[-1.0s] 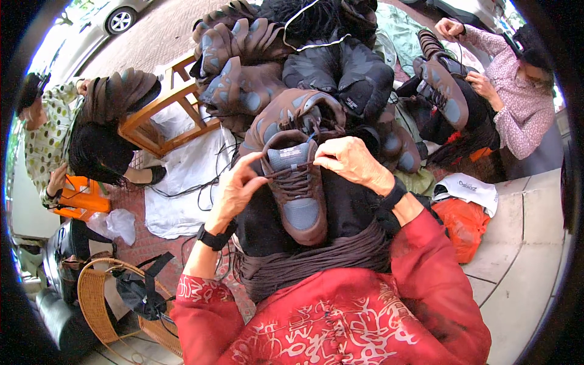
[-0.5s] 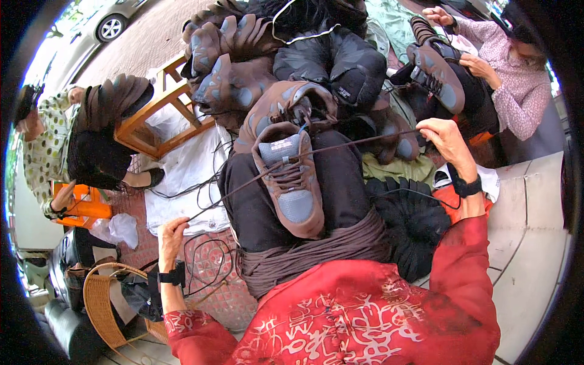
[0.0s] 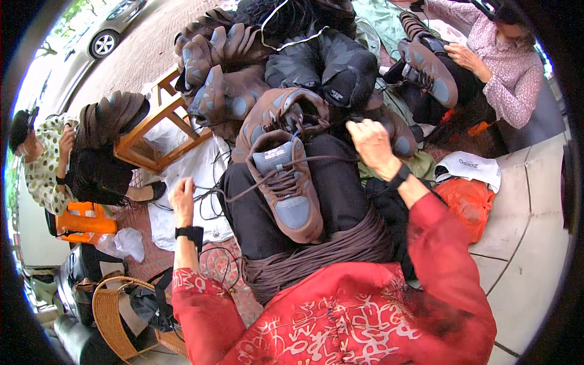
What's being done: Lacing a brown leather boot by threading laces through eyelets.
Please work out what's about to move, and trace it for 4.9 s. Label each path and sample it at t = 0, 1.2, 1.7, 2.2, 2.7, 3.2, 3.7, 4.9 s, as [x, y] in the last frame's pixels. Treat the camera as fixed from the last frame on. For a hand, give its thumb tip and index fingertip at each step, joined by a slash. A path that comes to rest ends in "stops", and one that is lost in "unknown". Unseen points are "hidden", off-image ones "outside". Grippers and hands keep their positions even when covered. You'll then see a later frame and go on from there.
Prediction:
dark brown shoelace: [281, 172] [294, 174] [297, 173] [281, 180] [278, 183] [279, 180] [283, 177] [285, 174]
left hand: [189, 184]/[190, 179] [294, 152]/[296, 154] [299, 152]/[302, 151] [262, 178]/[264, 177] [261, 170]/[258, 171] [257, 170]/[254, 169] [253, 171]/[255, 172] [248, 180]/[244, 177]
right hand: [349, 132]/[353, 129] [309, 155]/[312, 153] [310, 156]/[313, 156] [276, 172]/[270, 161] [278, 177]/[267, 164] [268, 167]/[269, 163] [283, 148]/[278, 141] [282, 143]/[286, 139]

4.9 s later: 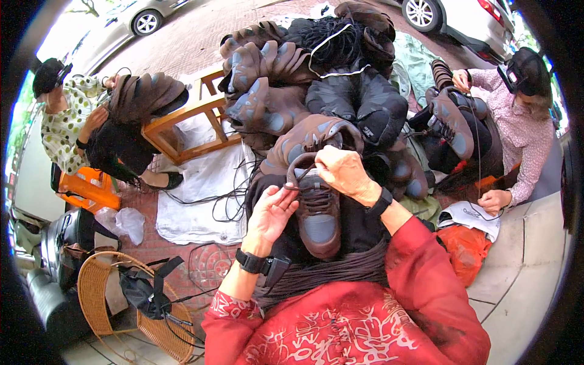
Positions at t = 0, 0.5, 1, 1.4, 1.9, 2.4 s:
left hand: [278, 192]/[274, 189] [285, 193]/[285, 183] [280, 184]/[281, 173] [324, 180]/[327, 175] [236, 145]/[236, 144] [192, 141]/[191, 136]
right hand: [316, 165]/[321, 163] [318, 170]/[319, 167] [331, 160]/[332, 150] [332, 183]/[330, 166] [333, 175]/[330, 168] [331, 176]/[328, 169]

